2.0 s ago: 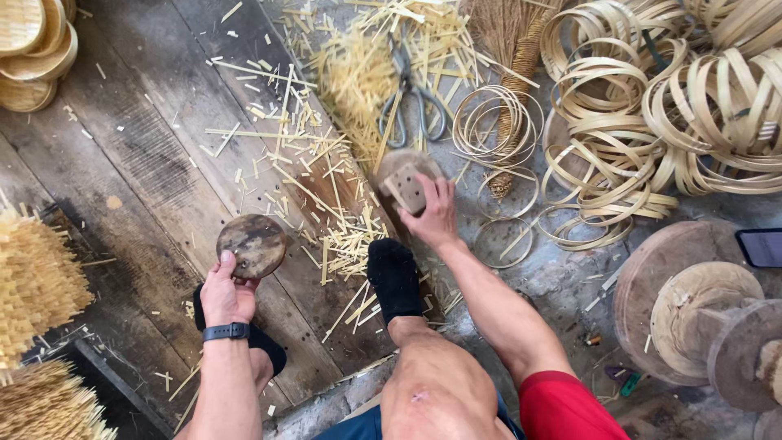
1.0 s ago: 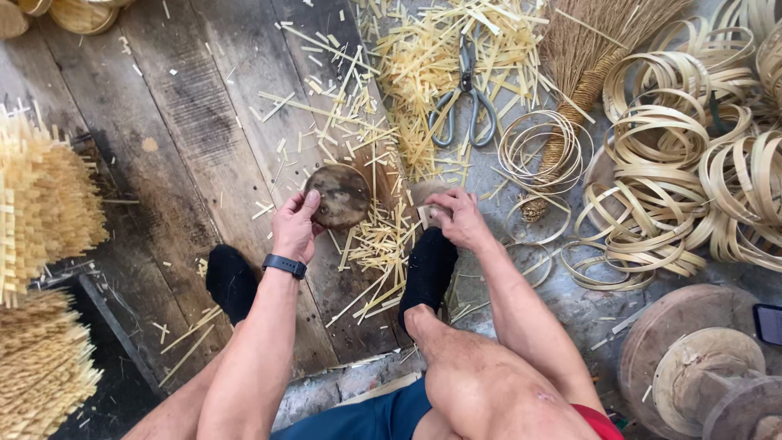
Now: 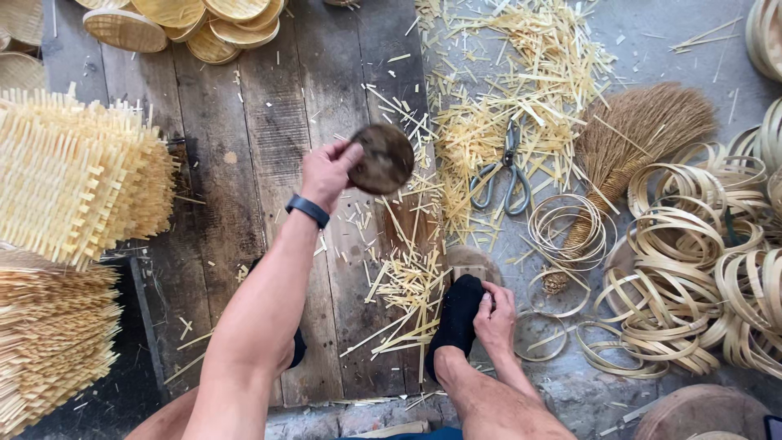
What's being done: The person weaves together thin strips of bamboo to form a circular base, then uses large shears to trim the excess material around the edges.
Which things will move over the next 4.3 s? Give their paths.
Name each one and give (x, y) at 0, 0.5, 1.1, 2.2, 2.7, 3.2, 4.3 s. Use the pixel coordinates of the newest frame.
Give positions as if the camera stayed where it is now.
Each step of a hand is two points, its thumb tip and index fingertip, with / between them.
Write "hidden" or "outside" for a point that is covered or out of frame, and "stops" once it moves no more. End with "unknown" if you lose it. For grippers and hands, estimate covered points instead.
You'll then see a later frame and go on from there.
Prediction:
dark round wooden mold: (380, 159) (364, 245) (364, 245) (364, 245) hidden hidden hidden
square woven bamboo mat: hidden hidden (56, 188) (265, 126) (390, 221) (384, 219) (387, 211)
left hand: (358, 154)/(359, 149) (306, 189)/(287, 180) (42, 210)/(47, 211) (286, 205)/(286, 202) (370, 234)/(349, 215) (359, 227)/(353, 217) (464, 209)/(465, 202)
right hand: (487, 295)/(486, 282) (490, 294)/(492, 280) (502, 306)/(503, 291) (480, 253)/(480, 245) (418, 227)/(421, 220) (412, 222)/(420, 216) (631, 223)/(618, 230)

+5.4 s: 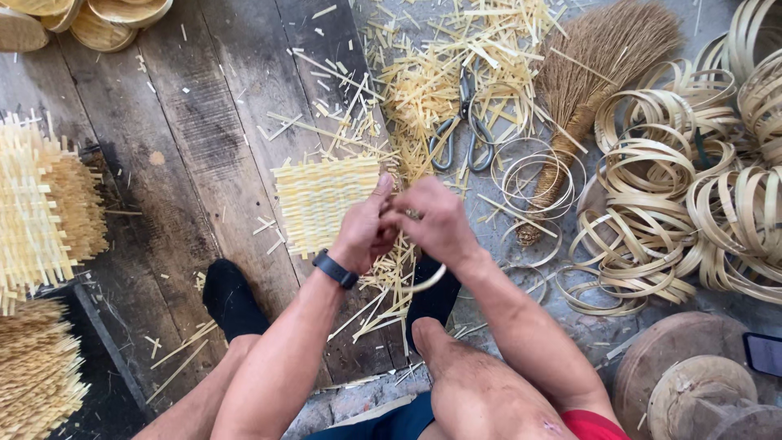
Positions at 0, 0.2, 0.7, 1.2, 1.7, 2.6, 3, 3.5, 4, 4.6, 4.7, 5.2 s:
square woven bamboo mat: (325, 202) (325, 202) (325, 202) (325, 202) (325, 202) (325, 202) (325, 202) (325, 202) (339, 203) (343, 211) (343, 212) (349, 215)
bamboo ring: (409, 251) (377, 203) (384, 244) (380, 236) (356, 221) (346, 206) (347, 209) stops
left hand: (376, 177)/(391, 214) (326, 175)/(346, 186) (374, 201)/(367, 215) (355, 187)/(344, 211) (309, 181)/(321, 194) (314, 209)/(309, 202) (316, 209)/(310, 200) (316, 204)/(313, 196) (333, 192)/(330, 180) (342, 175)/(341, 178) (343, 175)/(341, 179) (348, 185)/(345, 178)
right hand: (397, 212)/(401, 194) (433, 191)/(413, 200) (404, 196)/(414, 225) (402, 187)/(421, 217) (398, 210)/(396, 204) (377, 197)/(381, 188) (377, 197)/(382, 192) (379, 201)/(386, 194) (358, 225)/(359, 244) (357, 211)/(367, 214) (364, 190)/(375, 197) (410, 155)/(425, 168)

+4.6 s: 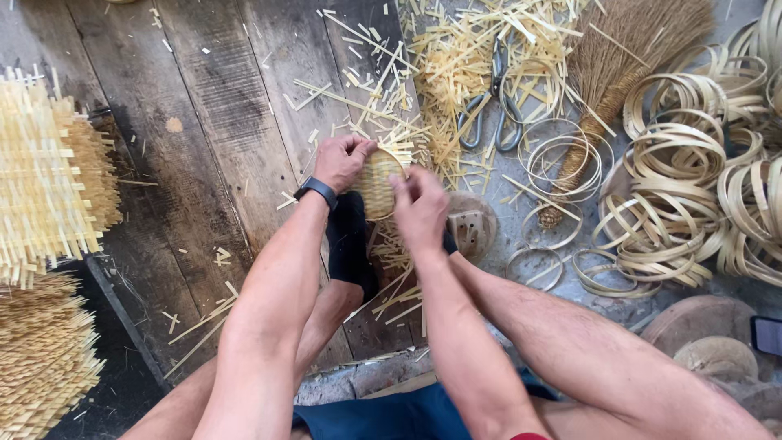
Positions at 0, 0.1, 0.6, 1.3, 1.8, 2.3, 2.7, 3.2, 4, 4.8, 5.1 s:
dark round wooden mold: hidden hidden hidden (380, 185) (402, 179) (409, 168) (412, 163) (415, 162) (417, 167) (416, 177) (412, 175)
square woven bamboo mat: (380, 181) (380, 182) (385, 186) (381, 176) (408, 165) (415, 158) (420, 150) (423, 148) (429, 154) (427, 164) (421, 164)
bamboo ring: (376, 185) (378, 185) (381, 185) (378, 185) (401, 179) (406, 168) (411, 161) (414, 161) (417, 167) (416, 176) (412, 174)
large metal shears: (495, 95) (495, 95) (495, 95) (495, 95) (499, 136) (527, 197) (514, 155) (476, 186) (494, 173) (469, 168) (471, 179)
left hand: (372, 146)/(370, 150) (374, 147)/(371, 151) (380, 156)/(376, 149) (391, 206)/(371, 171) (405, 192)/(417, 163) (415, 183)/(398, 152) (417, 178)/(394, 153) (423, 175)/(392, 153) (425, 180)/(404, 152) (412, 193)/(423, 156) (426, 189)/(400, 158)
right hand: (390, 184)/(399, 188) (399, 162)/(408, 170) (452, 127)/(464, 143) (474, 154)/(508, 140) (475, 179)/(507, 168) (499, 233)/(511, 227) (499, 169)/(522, 178) (466, 209)/(488, 193) (503, 190)/(522, 183) (490, 177)/(500, 175) (477, 195)/(491, 186)

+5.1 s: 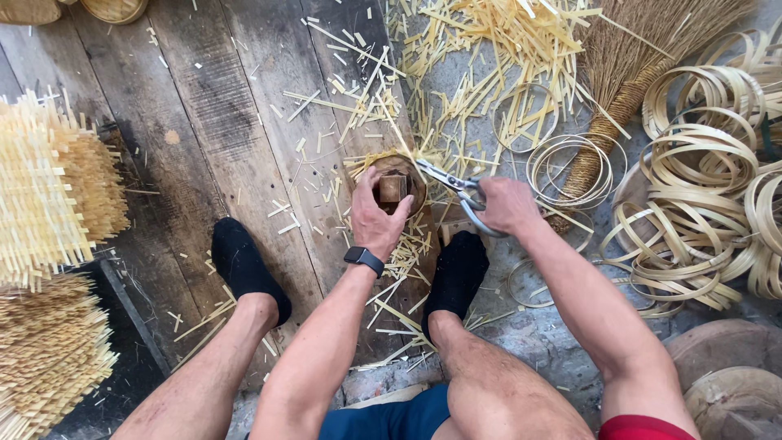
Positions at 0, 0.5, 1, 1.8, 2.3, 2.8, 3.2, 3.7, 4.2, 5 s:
dark round wooden mold: (393, 187) (390, 189) (392, 190) (390, 191) (390, 191) (397, 190) (399, 190) (408, 205) (394, 200) (404, 216)
square woven bamboo mat: (390, 181) (386, 182) (391, 183) (387, 185) (390, 186) (396, 187) (399, 188) (408, 202) (394, 201) (377, 218)
bamboo ring: (393, 186) (390, 188) (391, 189) (387, 190) (390, 190) (397, 190) (399, 191) (408, 202) (394, 200) (377, 218)
large metal shears: (459, 187) (456, 182) (452, 176) (460, 183) (452, 177) (447, 174) (476, 150) stops
left hand: (409, 200)/(380, 170) (405, 201)/(380, 174) (394, 213)/(396, 177) (394, 208)/(386, 173) (407, 207)/(402, 174) (395, 210)/(414, 186) (396, 204)/(390, 169) (386, 191)/(384, 181) (370, 218)/(377, 218) (354, 203)/(361, 199)
right hand: (471, 202)/(487, 191) (473, 193)/(491, 184) (469, 194)/(489, 173) (478, 189)/(498, 182) (472, 189)/(490, 177) (467, 187)/(488, 171) (472, 181)/(509, 168) (431, 186)/(430, 182) (425, 210)/(425, 212) (409, 223)/(410, 225)

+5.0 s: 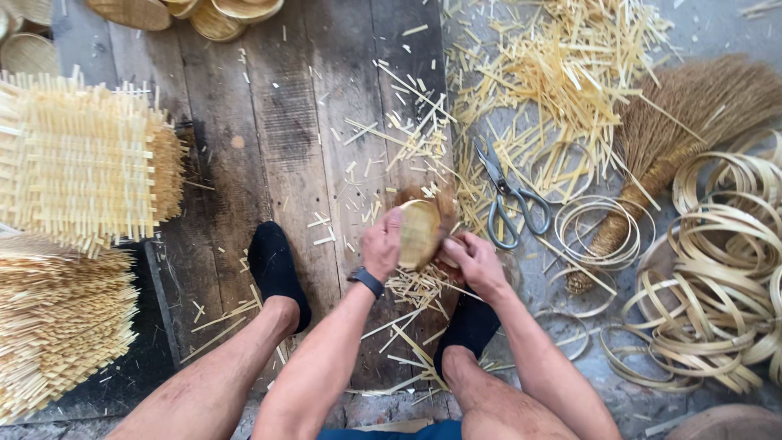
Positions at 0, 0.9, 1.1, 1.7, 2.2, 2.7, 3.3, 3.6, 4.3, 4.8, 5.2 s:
dark round wooden mold: (444, 235) (413, 238) (412, 222) (411, 224) hidden hidden hidden hidden hidden hidden hidden
square woven bamboo mat: hidden hidden hidden (317, 154) (411, 225) stops
bamboo ring: hidden hidden hidden hidden hidden hidden (610, 218) (496, 230) (463, 288) (428, 251) (432, 264)
left hand: (398, 215)/(403, 214) (404, 224)/(397, 211) (312, 191)/(286, 164) (317, 216)/(332, 184) (388, 236)/(363, 210) (387, 232)/(381, 221) (350, 194)/(327, 179) (483, 233)/(487, 208) (436, 191)/(450, 242) (401, 204)/(407, 220) (419, 214)/(405, 231)
right hand: (448, 242)/(446, 245) (440, 233)/(427, 235) (435, 234)/(432, 239) (469, 219)/(456, 219) (438, 229)/(448, 217) (450, 223)/(460, 213) (594, 241)/(597, 239) (529, 243)/(520, 241) (458, 240)/(450, 227) (474, 225)/(455, 235) (459, 222)/(461, 252)

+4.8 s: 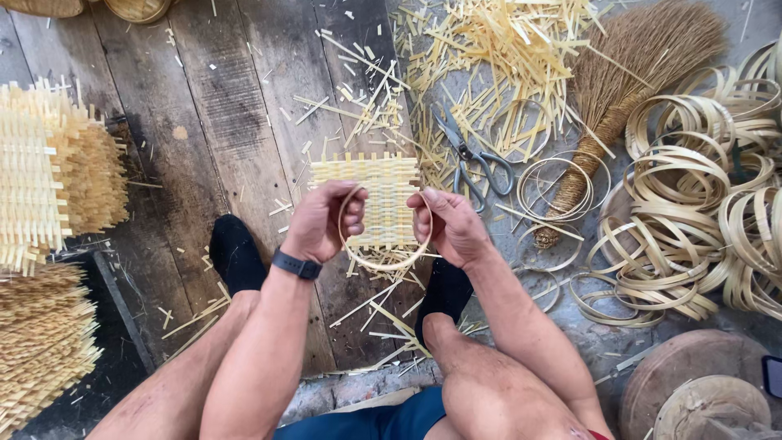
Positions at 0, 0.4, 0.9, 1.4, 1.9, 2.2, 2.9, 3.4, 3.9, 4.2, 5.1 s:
bamboo ring: (385, 224) (392, 236) (390, 209) (380, 192) (378, 194) (378, 196) (378, 199) (385, 201) (382, 198) (381, 200) (381, 206)
left hand: (351, 178)/(359, 195) (372, 187)/(359, 206) (347, 187)/(345, 185) (347, 189)/(342, 182) (345, 192)/(337, 186) (347, 196)/(340, 190) (348, 197)/(339, 191) (383, 172)/(386, 162) (379, 160)/(379, 160) (380, 161)/(378, 163) (379, 237)/(389, 209)
right hand: (427, 192)/(410, 204) (413, 191)/(419, 220) (429, 194)/(433, 191) (411, 189)/(417, 178) (406, 182)/(410, 176) (407, 186)/(413, 181) (410, 191)/(415, 184) (380, 224)/(377, 241) (387, 215)/(386, 230) (399, 172)/(408, 186) (481, 206)/(494, 189)

